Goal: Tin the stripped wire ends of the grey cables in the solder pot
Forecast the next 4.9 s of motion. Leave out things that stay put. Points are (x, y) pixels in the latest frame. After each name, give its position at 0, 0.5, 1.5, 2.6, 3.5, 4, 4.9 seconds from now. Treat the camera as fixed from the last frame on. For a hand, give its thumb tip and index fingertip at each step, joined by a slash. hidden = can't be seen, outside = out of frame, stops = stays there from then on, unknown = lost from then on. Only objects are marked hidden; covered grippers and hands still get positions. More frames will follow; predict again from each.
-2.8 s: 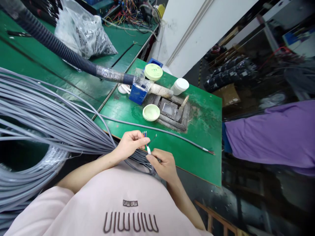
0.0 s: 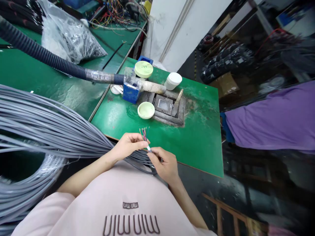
grey cable with white sleeve: (150, 150) (148, 147) (147, 149) (150, 144) (164, 145) (167, 133) (179, 126)
left hand: (151, 144)/(147, 145) (144, 136)/(139, 137) (142, 139)/(142, 137) (150, 140)/(147, 142) (142, 135)/(141, 137) (137, 135)/(138, 136) (137, 131)/(136, 134)
right hand: (150, 152)/(148, 155) (148, 150)/(146, 154) (148, 150)/(146, 155) (151, 141)/(146, 138) (153, 115)/(159, 125) (146, 110)/(149, 113) (168, 104)/(172, 108)

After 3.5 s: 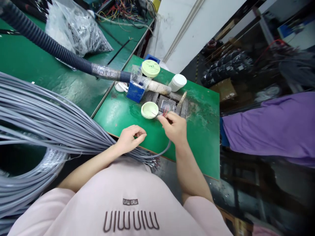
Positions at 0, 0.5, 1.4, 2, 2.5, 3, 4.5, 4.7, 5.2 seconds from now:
grey cable with white sleeve: (168, 146) (170, 134) (181, 128) (182, 130) (171, 135) (179, 132) (172, 137) (159, 142) (155, 145)
left hand: (146, 135)/(145, 137) (140, 134)/(141, 136) (141, 131)/(139, 133) (141, 131)/(139, 133) (140, 131)/(139, 133) (141, 131)/(139, 133) (144, 131)/(144, 129) (146, 128)/(147, 122) (142, 123)/(141, 124)
right hand: (159, 116)/(164, 126) (150, 109)/(153, 113) (172, 105)/(175, 110) (172, 104)/(181, 109) (150, 109)/(154, 113) (163, 105)/(172, 110) (162, 115)/(167, 124) (148, 121)/(153, 131) (143, 124)/(147, 132)

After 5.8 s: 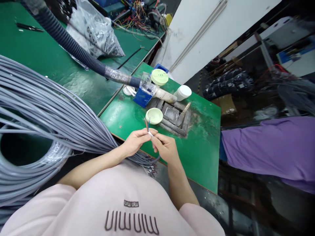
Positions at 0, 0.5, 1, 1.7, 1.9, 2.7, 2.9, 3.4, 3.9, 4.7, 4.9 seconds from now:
grey cable with white sleeve: (152, 137) (158, 152) (154, 147) (164, 150) (205, 147) (192, 124) (180, 123) (173, 121) (192, 117) (180, 115) (181, 116)
left hand: (151, 136)/(155, 134) (157, 147)/(158, 147) (153, 137)/(152, 138) (152, 128)/(154, 133) (153, 141)/(156, 141) (136, 131)/(138, 129) (135, 130)/(137, 129) (135, 131)/(137, 129) (134, 130)/(137, 126) stops
right hand: (152, 137)/(151, 146) (154, 133)/(151, 134) (156, 134)/(151, 133) (156, 141)/(154, 134) (187, 127)/(180, 123) (175, 109)/(170, 110) (167, 107)/(164, 109) (161, 106)/(158, 110) (191, 101)/(185, 105) (186, 103)/(183, 106) (188, 103)/(184, 107)

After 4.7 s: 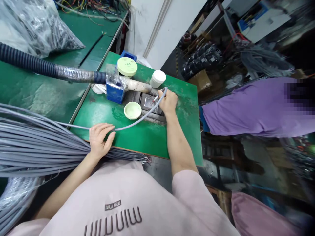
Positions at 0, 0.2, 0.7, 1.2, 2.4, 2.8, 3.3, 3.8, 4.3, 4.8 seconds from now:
grey cable with white sleeve: (157, 104) (159, 105) (184, 124) (175, 126) (134, 150) (134, 146) (151, 137) (150, 137) (159, 129) (158, 129)
left hand: (113, 133)/(115, 127) (114, 133)/(115, 128) (113, 134)/(114, 130) (113, 134)/(114, 131) (133, 149)/(135, 153) (128, 139)/(130, 140) (123, 138)/(125, 134) stops
right hand: (160, 91)/(158, 95) (162, 91)/(159, 95) (167, 106)/(161, 107) (158, 111)/(152, 112) (130, 157)/(126, 138) (135, 150)/(129, 135) (142, 116)/(140, 111) (137, 114)/(136, 111) (154, 106)/(153, 104) (153, 107)/(152, 104)

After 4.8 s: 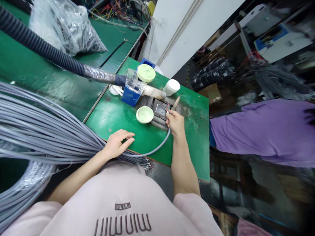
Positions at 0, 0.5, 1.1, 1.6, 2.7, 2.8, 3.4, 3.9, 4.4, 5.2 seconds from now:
grey cable with white sleeve: (168, 136) (156, 139) (141, 153) (142, 154) (142, 157) (142, 158) (144, 158) (145, 154) (162, 144) (173, 136)
left hand: (133, 139)/(135, 136) (136, 141)/(138, 138) (139, 145)/(137, 153) (139, 145)/(137, 153) (145, 150)/(138, 155) (145, 151)/(138, 155) (144, 147)/(139, 152) (143, 143)/(139, 147) (135, 137)/(135, 135) (135, 138)/(136, 136)
right hand: (166, 113)/(165, 111) (153, 136)/(153, 138) (140, 154)/(138, 156) (141, 155)/(139, 156) (141, 158)/(140, 161) (141, 159)/(141, 161) (142, 159)/(141, 161) (143, 155)/(140, 141) (155, 122)/(150, 115) (168, 114)/(166, 109)

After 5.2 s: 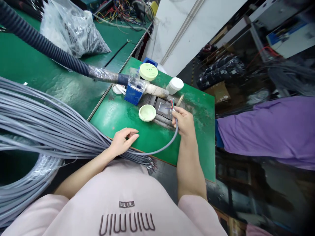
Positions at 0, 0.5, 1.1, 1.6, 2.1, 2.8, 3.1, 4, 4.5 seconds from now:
grey cable with white sleeve: (176, 134) (173, 131) (166, 151) (147, 150) (143, 148) (147, 148) (146, 147) (145, 150) (146, 150)
left hand: (138, 135)/(138, 134) (138, 136)/(139, 135) (139, 136)/(140, 134) (147, 144)/(147, 144) (141, 141)/(141, 142) (145, 138)/(144, 143) (144, 137)/(143, 142) (144, 140)/(140, 145) (144, 140)/(140, 144)
right hand: (171, 112)/(168, 107) (169, 112)/(167, 109) (158, 134)/(157, 126) (142, 153)/(143, 151) (140, 150)/(140, 149) (146, 149)/(144, 149) (146, 148)/(144, 149) (146, 151)/(142, 152) (147, 151)/(144, 152)

